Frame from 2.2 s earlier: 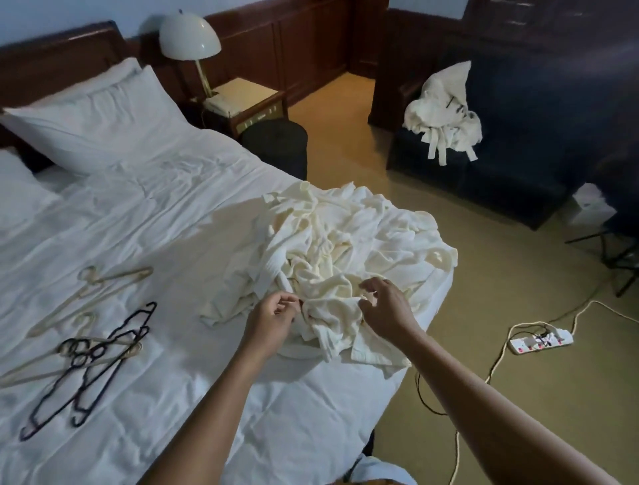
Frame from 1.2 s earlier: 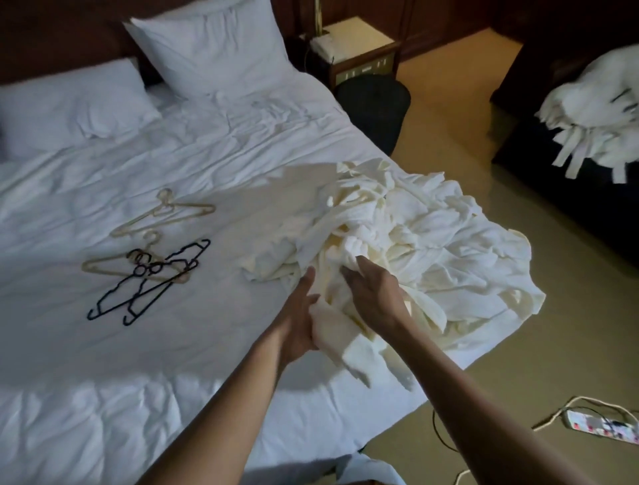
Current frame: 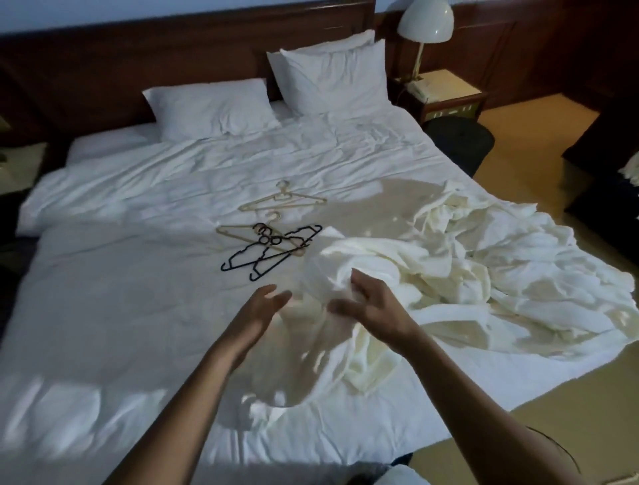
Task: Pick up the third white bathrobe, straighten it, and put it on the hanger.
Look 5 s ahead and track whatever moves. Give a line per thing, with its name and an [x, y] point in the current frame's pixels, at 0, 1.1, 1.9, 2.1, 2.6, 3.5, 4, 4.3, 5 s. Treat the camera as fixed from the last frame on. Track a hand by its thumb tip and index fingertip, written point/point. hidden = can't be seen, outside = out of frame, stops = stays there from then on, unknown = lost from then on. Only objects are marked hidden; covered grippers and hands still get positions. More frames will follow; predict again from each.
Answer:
white bathrobe: [334, 315] [305, 341] [335, 356] [325, 357] [333, 363] outside outside [283, 469] outside
left hand: [292, 292]/[284, 289] [210, 299]/[204, 282] [298, 358]/[292, 362] [276, 424]/[281, 416] [312, 345]/[311, 346] outside/[187, 475] outside/[276, 433] [252, 450]/[249, 444] outside/[283, 469]
right hand: [331, 305]/[343, 300] [375, 267]/[364, 250] [360, 343]/[355, 302] [351, 334]/[349, 328] [345, 387]/[318, 382] [337, 412]/[336, 409] [298, 455]/[277, 459] [340, 414]/[336, 362] [354, 475]/[369, 455]

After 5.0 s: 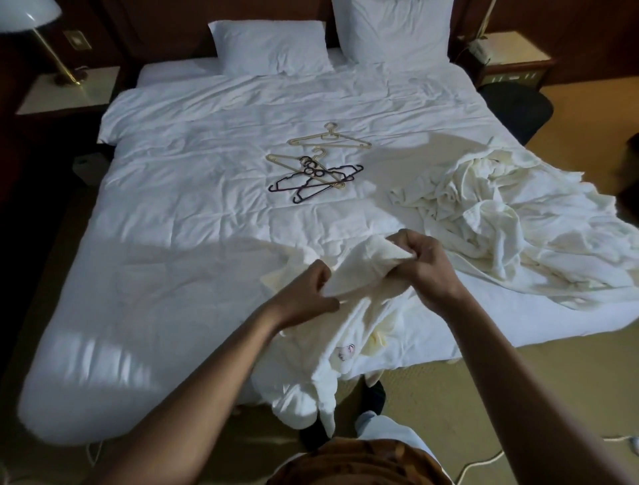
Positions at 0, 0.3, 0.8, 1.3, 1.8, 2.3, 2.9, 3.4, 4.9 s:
white bathrobe: [334, 330] [345, 322] [324, 304] [324, 274] [348, 268] [327, 297] [317, 275] [340, 275] [340, 193]
left hand: [334, 306]/[329, 287] [318, 319]/[313, 308] [279, 210]/[278, 211] [267, 184]/[284, 175] [257, 274]/[260, 264] [333, 245]/[335, 228] [224, 175]/[246, 177] [220, 183]/[229, 191] [268, 24]/[274, 49]
right hand: [388, 276]/[402, 265] [437, 273]/[454, 254] [393, 259]/[422, 230] [383, 280]/[366, 280] [419, 195]/[418, 186] [351, 224]/[363, 185] [416, 266]/[397, 248] [444, 239]/[434, 233] outside

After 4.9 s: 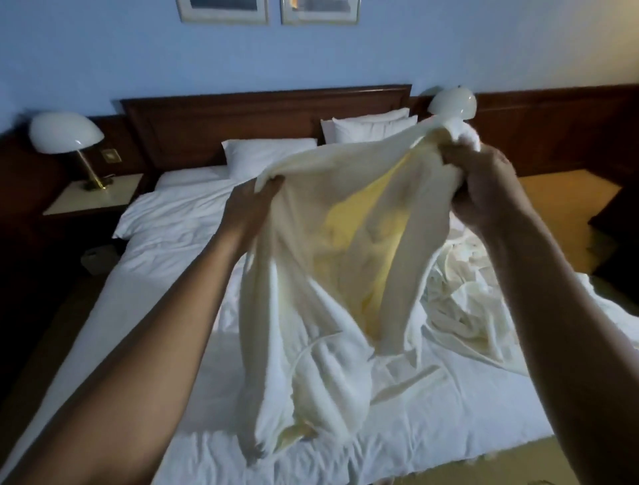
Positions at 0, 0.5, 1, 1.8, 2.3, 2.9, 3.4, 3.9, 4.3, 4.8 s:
white bathrobe: [334, 290] [354, 320] [349, 338] [374, 285] [369, 294] [340, 297] [345, 319] [340, 318] [337, 325] [340, 340]
dark maroon plastic hanger: [307, 263] [307, 263] [307, 263] [307, 263] [307, 263] [307, 263] [306, 261] [308, 268] [320, 273] [338, 317]
left hand: [278, 173]/[282, 186] [323, 226]/[325, 219] [313, 229]/[324, 249] [329, 254]/[323, 243] [336, 257]/[331, 263] [302, 258]/[305, 268] [306, 289]/[309, 291] [308, 289]/[309, 294] [301, 292]/[304, 294] [296, 301]/[302, 293]
right hand: [439, 151]/[433, 144] [396, 173]/[385, 170] [429, 221]/[411, 207] [362, 219]/[366, 229] [364, 230]/[375, 239] [343, 244]/[345, 249] [331, 266]/[329, 258] [331, 281]/[332, 267] [353, 287]/[343, 273] [376, 315]/[355, 301]

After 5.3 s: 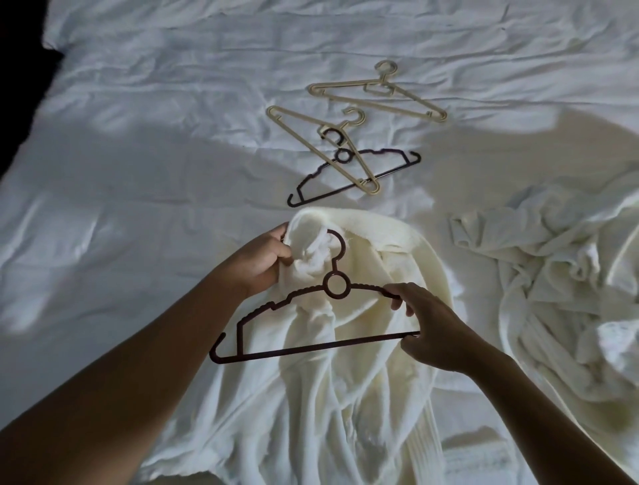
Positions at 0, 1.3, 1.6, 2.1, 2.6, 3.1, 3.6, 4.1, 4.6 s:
white bathrobe: [329, 370] [326, 382] [324, 389] [319, 376] [317, 367] [322, 383] [329, 380] [333, 382] [323, 393]
dark maroon plastic hanger: [334, 314] [329, 328] [327, 337] [312, 309] [303, 277] [340, 291] [369, 277] [381, 283] [382, 292]
left hand: [290, 263]/[311, 233] [305, 250]/[307, 238] [305, 257]/[326, 249] [300, 241]/[303, 244] [279, 210]/[283, 205] [355, 249]/[338, 224] [312, 247]/[301, 255] [280, 281]/[276, 262] [281, 318]/[273, 295]
right hand: [411, 340]/[383, 292] [403, 361]/[380, 308] [411, 342]/[376, 293] [399, 274]/[362, 232] [404, 265]/[402, 260] [348, 263]/[360, 250] [392, 248]/[391, 253] [398, 247]/[391, 247] [400, 257]/[394, 259]

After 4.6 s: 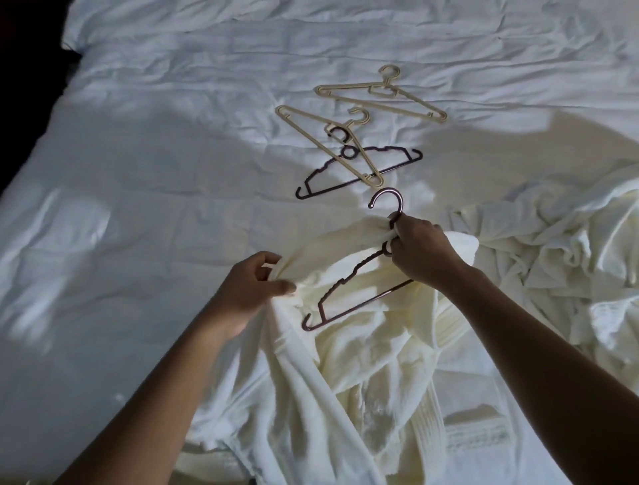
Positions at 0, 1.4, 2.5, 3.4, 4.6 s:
dark maroon plastic hanger: [389, 268] [381, 245] [367, 236] hidden hidden
left hand: [296, 289]/[288, 272] [340, 234]/[323, 219] [331, 204]/[309, 240] unknown
right hand: [405, 237]/[400, 238] [377, 227]/[377, 222] [358, 221]/[366, 215] unknown

